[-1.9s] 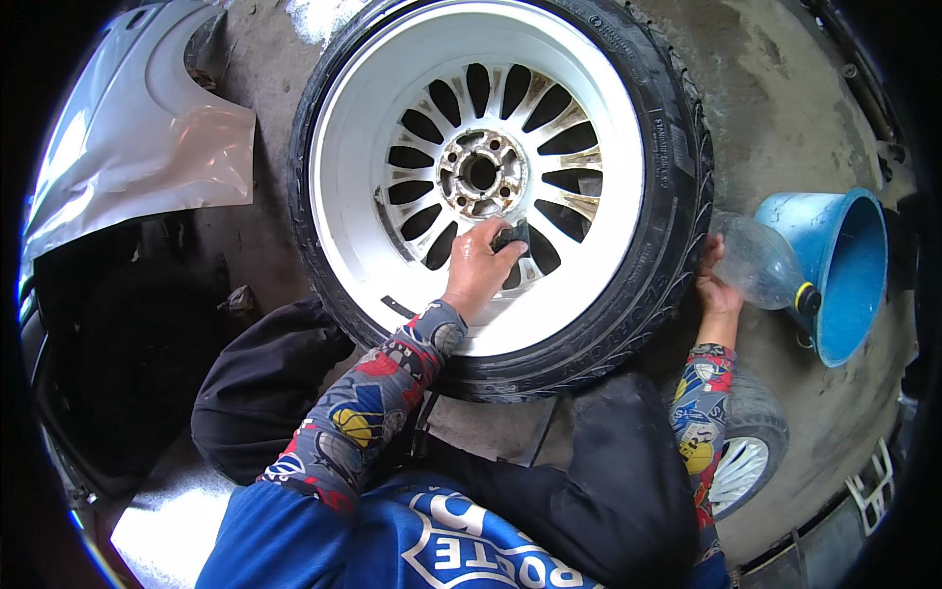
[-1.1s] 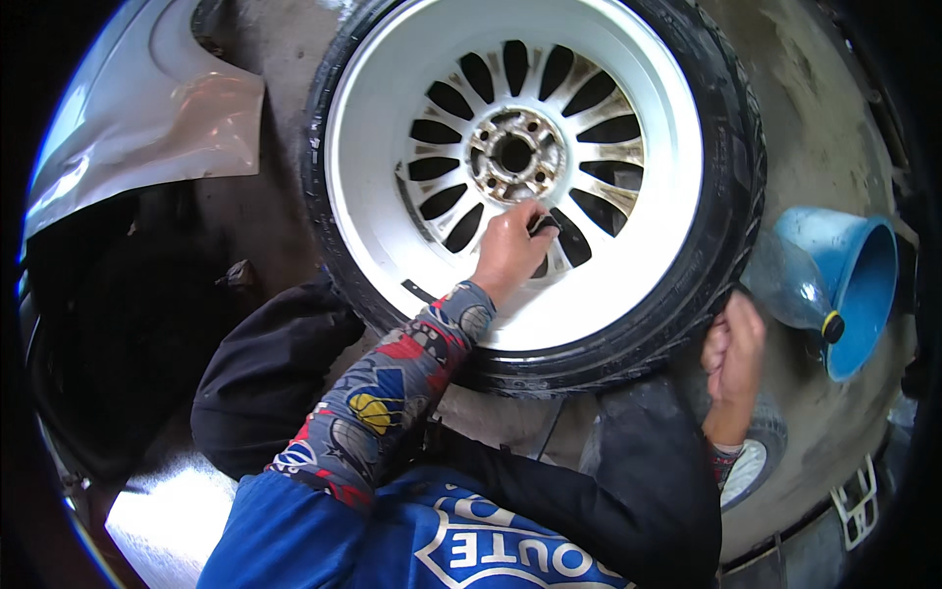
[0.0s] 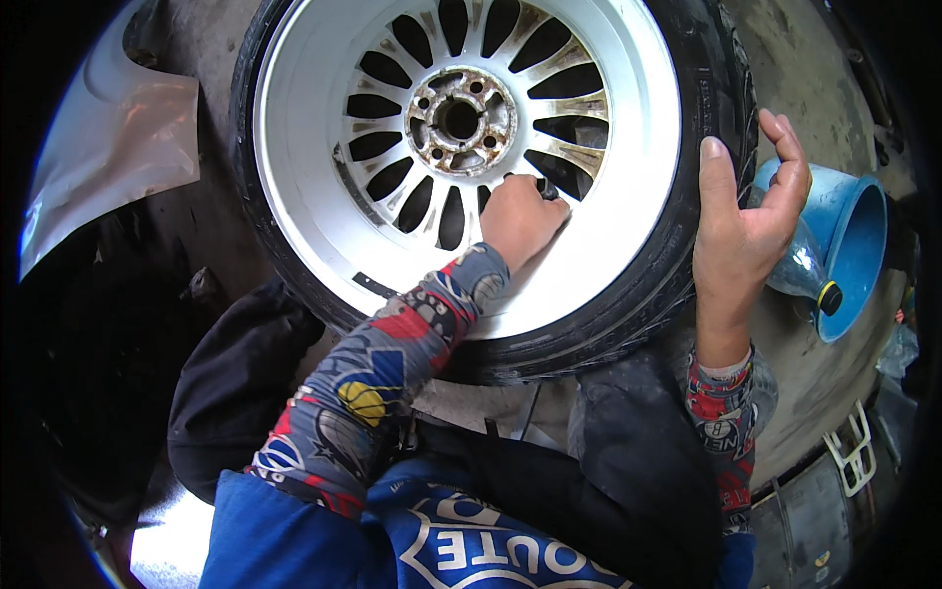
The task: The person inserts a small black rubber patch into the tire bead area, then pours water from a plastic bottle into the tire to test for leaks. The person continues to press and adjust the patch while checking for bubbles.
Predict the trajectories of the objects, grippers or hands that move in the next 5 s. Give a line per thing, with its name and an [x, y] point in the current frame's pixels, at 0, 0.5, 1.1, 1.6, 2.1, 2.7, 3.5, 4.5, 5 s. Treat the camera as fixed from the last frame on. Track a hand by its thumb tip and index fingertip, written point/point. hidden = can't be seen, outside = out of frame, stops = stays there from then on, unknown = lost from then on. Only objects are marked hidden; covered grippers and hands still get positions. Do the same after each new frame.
small black sandpaper-like patch: [546, 190] [534, 187] [539, 196] [559, 181] [558, 214] [563, 220] hidden [529, 178] [541, 187]
left hand: [560, 207]/[537, 209] [548, 196]/[529, 203] [553, 206]/[538, 216] [560, 198]/[547, 198] [549, 217]/[554, 206] [546, 214]/[564, 208] [522, 185]/[538, 180] [542, 196]/[535, 201] [547, 204]/[530, 210]
right hand: [708, 145]/[762, 120] [722, 160]/[770, 135] [733, 165]/[770, 133] stops

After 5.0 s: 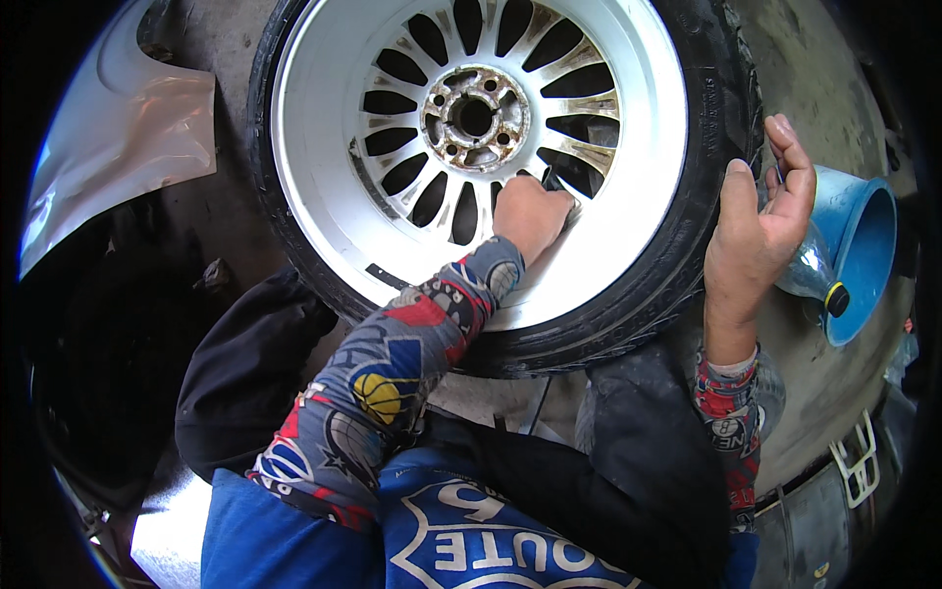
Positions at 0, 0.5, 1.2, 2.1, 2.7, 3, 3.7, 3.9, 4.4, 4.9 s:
small black sandpaper-like patch: [553, 183] [545, 177] [529, 167] [380, 462] [232, 367] [172, 464] [137, 510] [159, 491] outside [225, 536]
left hand: [560, 200]/[543, 205] [567, 202]/[551, 196] [533, 186]/[514, 184] [365, 453]/[166, 401] [202, 393]/[167, 302] [160, 551]/[130, 444] unknown
right hand: [740, 163]/[768, 122] [740, 161]/[770, 123] [733, 155]/[761, 116] [262, 454]/[322, 337] [257, 411]/[243, 299] [233, 467]/[251, 404] [219, 588]/[168, 494] [214, 586]/[206, 493] unknown

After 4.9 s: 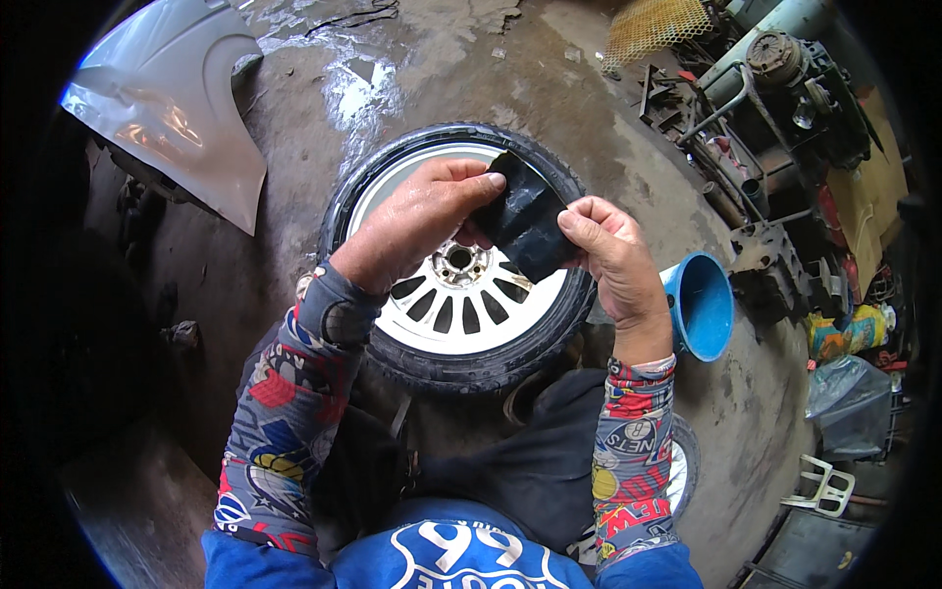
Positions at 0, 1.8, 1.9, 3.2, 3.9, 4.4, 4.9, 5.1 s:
left hand: [506, 177]/[518, 194] [530, 222]/[523, 220] [531, 217]/[524, 212] [517, 207]/[497, 188] [530, 207]/[515, 208] [533, 206]/[528, 210] [535, 202]/[527, 204] [524, 206]/[519, 194]
right hand: [564, 213]/[559, 217] [546, 219]/[544, 216] [548, 217]/[546, 217] [537, 208]/[538, 200] [538, 208]/[537, 201] [542, 215]/[539, 207] [546, 208]/[548, 203] [537, 208]/[535, 206]

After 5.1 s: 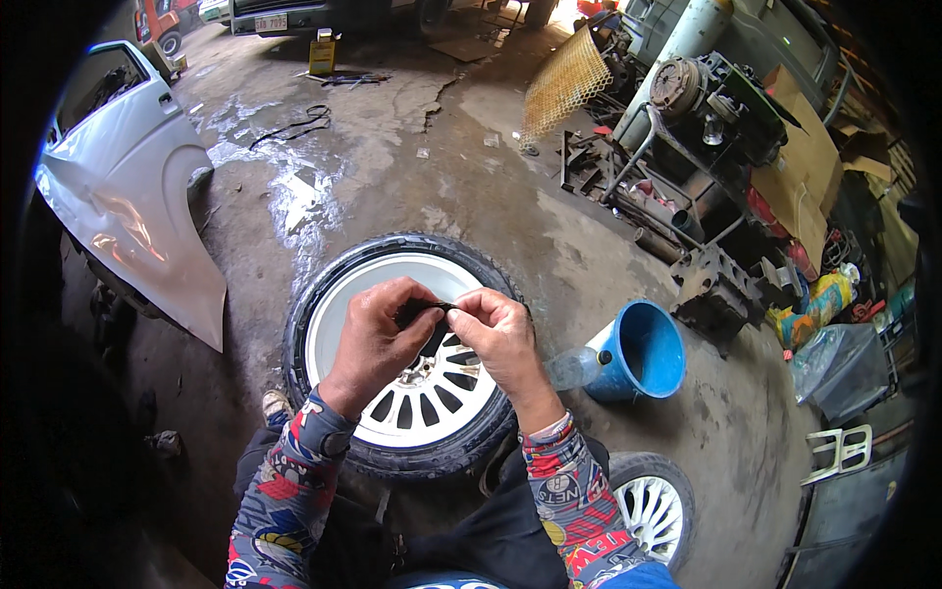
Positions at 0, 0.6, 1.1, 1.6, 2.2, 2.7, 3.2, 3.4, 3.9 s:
small black sandpaper-like patch: [433, 324] [455, 328] [430, 306] [419, 318] [416, 320] [436, 339] [451, 337] [443, 331] [421, 316]
left hand: [437, 315]/[431, 306] [446, 345]/[452, 325] [433, 316]/[424, 322] [437, 325]/[425, 318] [442, 327]/[429, 310] [430, 316]/[431, 313] [436, 331]/[445, 315] [438, 343]/[443, 324] [425, 322]/[418, 319]

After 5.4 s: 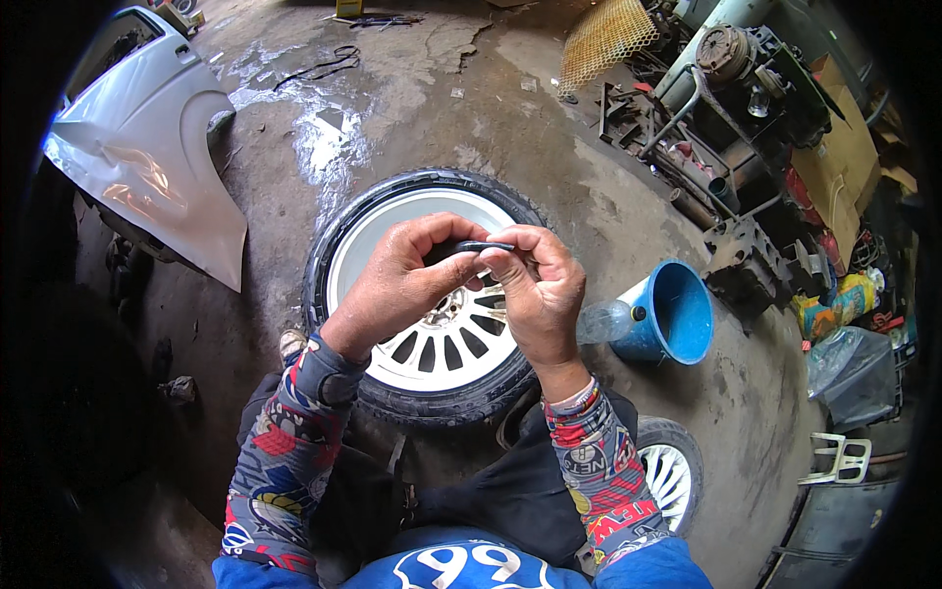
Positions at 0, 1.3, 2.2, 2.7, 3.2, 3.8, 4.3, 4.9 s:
small black sandpaper-like patch: [480, 249] [457, 255] [483, 344] stops
left hand: [484, 255]/[488, 245] [469, 262]/[466, 252] [484, 341]/[483, 341] stops
right hand: [488, 250]/[492, 245] [492, 244]/[483, 249] [532, 283]/[577, 272] stops

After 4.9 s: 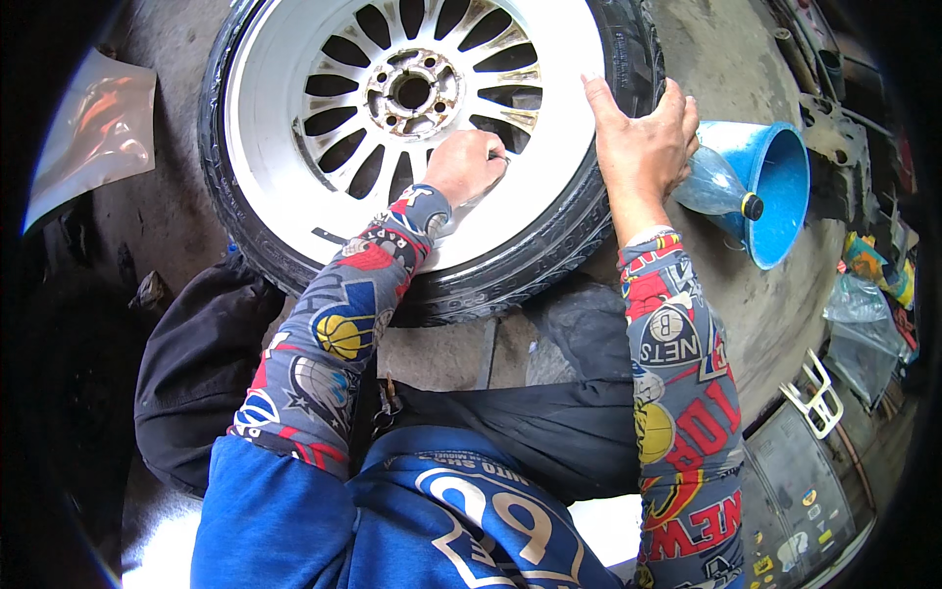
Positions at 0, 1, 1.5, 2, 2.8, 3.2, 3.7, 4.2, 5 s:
small black sandpaper-like patch: [500, 155] [502, 117] hidden hidden hidden hidden hidden hidden [535, 125]
left hand: [496, 158]/[493, 153] [495, 124]/[493, 117] [514, 116]/[505, 116] [505, 108]/[503, 111] [502, 104]/[499, 104] [495, 104]/[493, 105] [492, 109]/[486, 110] [506, 102]/[502, 103] [538, 122]/[532, 123]

